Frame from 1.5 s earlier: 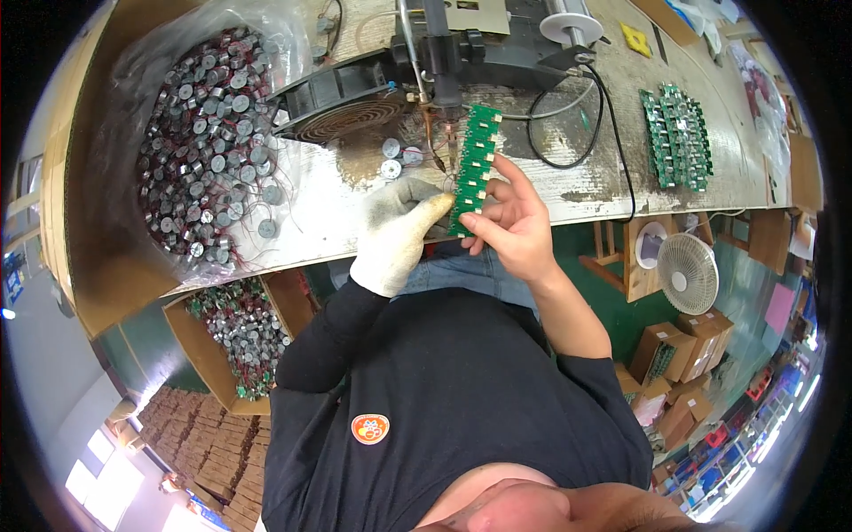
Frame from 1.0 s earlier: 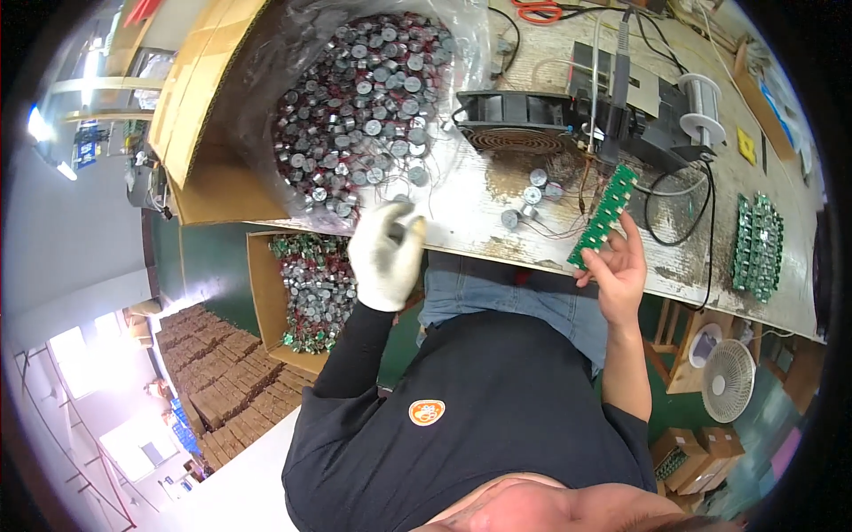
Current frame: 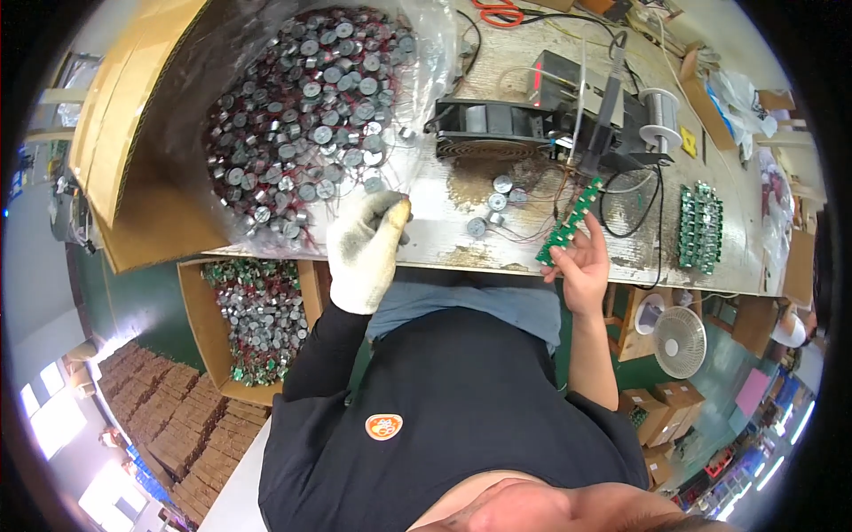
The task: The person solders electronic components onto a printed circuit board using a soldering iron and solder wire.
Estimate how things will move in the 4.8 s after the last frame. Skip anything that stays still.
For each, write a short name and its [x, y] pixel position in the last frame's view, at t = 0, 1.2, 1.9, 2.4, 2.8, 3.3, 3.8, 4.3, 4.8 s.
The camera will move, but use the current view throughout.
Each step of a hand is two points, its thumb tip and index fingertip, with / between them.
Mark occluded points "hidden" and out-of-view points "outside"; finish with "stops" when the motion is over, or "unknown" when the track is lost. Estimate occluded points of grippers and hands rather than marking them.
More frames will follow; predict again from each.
green circuit board strip: [570, 221] [563, 200] [566, 199] [564, 203] [565, 202] [565, 204] [565, 200] stops
left hand: [404, 209]/[406, 202] [527, 233]/[524, 236] [529, 229]/[525, 231] [530, 236]/[526, 239] [533, 237]/[527, 238] [533, 239]/[527, 240] [472, 235]/[466, 224] [316, 260]/[318, 236] [343, 245]/[340, 239]

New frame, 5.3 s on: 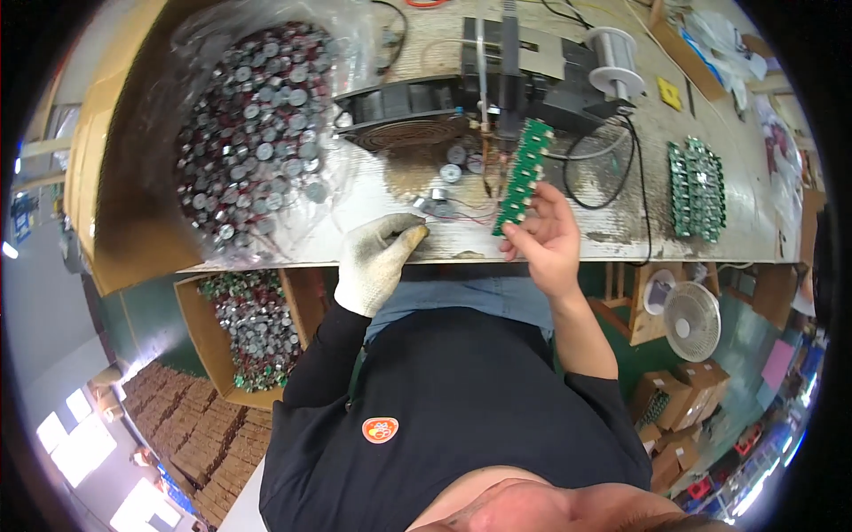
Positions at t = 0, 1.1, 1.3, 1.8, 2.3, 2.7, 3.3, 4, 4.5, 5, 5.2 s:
green circuit board strip: [523, 177] [532, 164] [534, 161] [535, 166] [533, 166] [535, 169] [546, 215] [624, 261] [582, 160] [592, 158] [602, 164]
left hand: [417, 230]/[421, 225] [477, 216]/[482, 220] [479, 214]/[483, 218] [478, 218]/[482, 221] [476, 215]/[478, 218] [478, 215]/[482, 218] [478, 277]/[472, 259] [641, 277]/[637, 261] [606, 178]/[612, 174] stops
right hand: [510, 229]/[528, 185] [514, 215]/[536, 169] [515, 214]/[538, 167] [514, 219]/[538, 172] [513, 218]/[537, 172] [513, 222]/[540, 176] [527, 266]/[541, 215] [680, 262]/[679, 251] [635, 167]/[622, 168] [628, 157]/[614, 151] [631, 163]/[623, 156]

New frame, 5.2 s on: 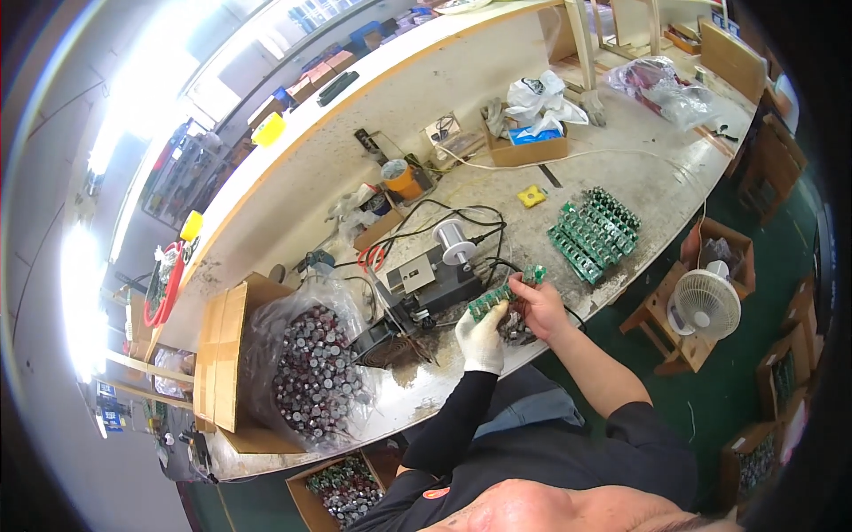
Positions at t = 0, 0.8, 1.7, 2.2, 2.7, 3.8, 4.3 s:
green circuit board strip: [495, 298] [503, 297] [520, 291] [523, 291] [510, 314] [323, 481] hidden
green circuit board strip: hidden [572, 256] [572, 256] [572, 256] [572, 256] [581, 235] [570, 265]
left hand: [502, 304]/[500, 295] [504, 307]/[503, 295] [518, 300]/[516, 291] [525, 300]/[521, 293] [528, 314]/[524, 307] [340, 476]/[338, 479] [354, 442]/[342, 439]
right hand: [516, 279]/[512, 278] [519, 284]/[518, 277] [536, 281]/[529, 283] [542, 280]/[528, 277] [528, 333]/[541, 285] [591, 234]/[592, 219] [580, 259]/[571, 248]

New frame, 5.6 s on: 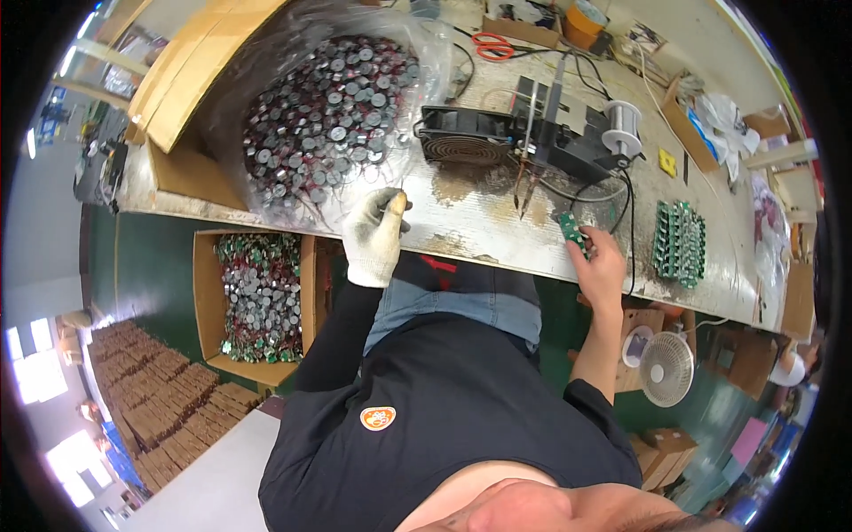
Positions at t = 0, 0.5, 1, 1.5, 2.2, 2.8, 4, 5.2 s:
green circuit board strip: [575, 234] [557, 249] [521, 254] [520, 254] [518, 254] [519, 256] [528, 253] [528, 248]
left hand: [401, 197]/[401, 193] [474, 226]/[475, 228] [500, 232]/[498, 237] [504, 230]/[501, 235] [501, 230]/[497, 234] [506, 235]/[501, 237] [412, 220]/[404, 206] [373, 176]/[363, 173]
right hand: [573, 245]/[587, 231] [560, 248]/[567, 238] [522, 260]/[531, 234] [520, 264]/[532, 236] [517, 264]/[529, 236] [517, 266]/[528, 239] [528, 252]/[534, 229] [520, 260]/[537, 222]

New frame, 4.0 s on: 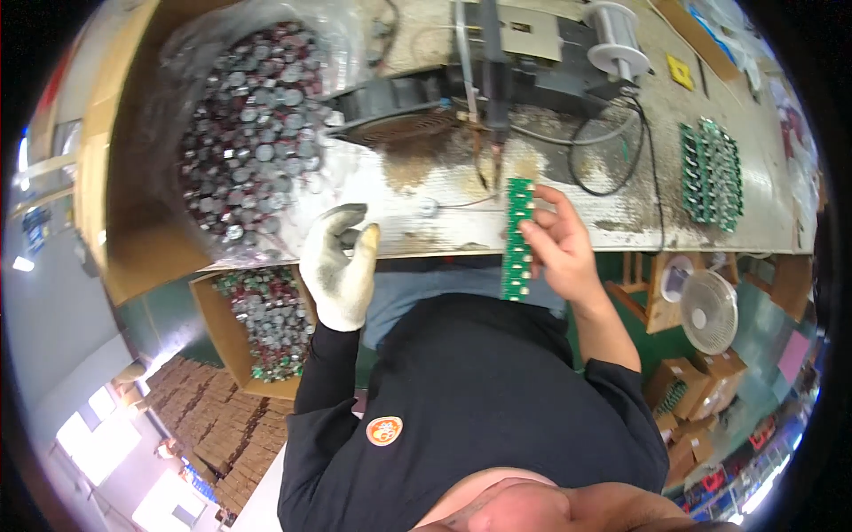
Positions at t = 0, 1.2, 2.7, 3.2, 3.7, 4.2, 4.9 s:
round silver component with wires: [427, 209] [414, 215] [414, 215] [434, 188] stops
left hand: [372, 227]/[359, 213] [320, 182]/[310, 183] [450, 212]/[453, 213] [472, 217]/[471, 215] [482, 217]/[482, 219] stops
right hand: [524, 227]/[528, 192] [515, 239]/[530, 182] [513, 246]/[530, 188] [505, 249]/[521, 194] stops

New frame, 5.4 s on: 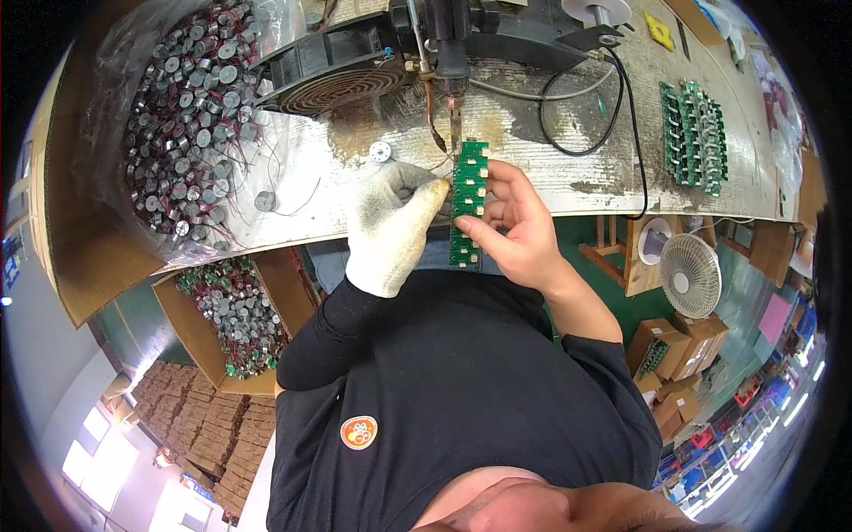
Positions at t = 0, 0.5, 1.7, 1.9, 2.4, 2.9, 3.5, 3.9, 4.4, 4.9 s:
green circuit board strip: [469, 202] [488, 179] [473, 175] [466, 180] stops
round silver component with wires: [381, 152] [381, 152] [381, 152] [381, 152] [381, 152] [358, 115] [376, 108] stops
round silver component with wires: hidden [400, 172] [393, 169] [393, 169] [393, 169] [375, 126] [382, 128] stops
round silver component with wires: [265, 201] [266, 201] hidden hidden hidden [346, 159] hidden hidden hidden hidden
left hand: [439, 183]/[439, 187] [285, 226]/[266, 205] [366, 199]/[368, 189] [407, 193]/[415, 192] [387, 168]/[395, 162] [395, 178]/[399, 171] [435, 176]/[439, 177] [436, 173]/[441, 171] [437, 180]/[441, 180] [440, 182]/[442, 184]
right hand: [465, 225]/[477, 168] [479, 208]/[500, 141] [473, 209]/[489, 140] [467, 214]/[480, 145] [471, 211]/[483, 142] [467, 213]/[479, 144] [473, 218]/[485, 144] unknown

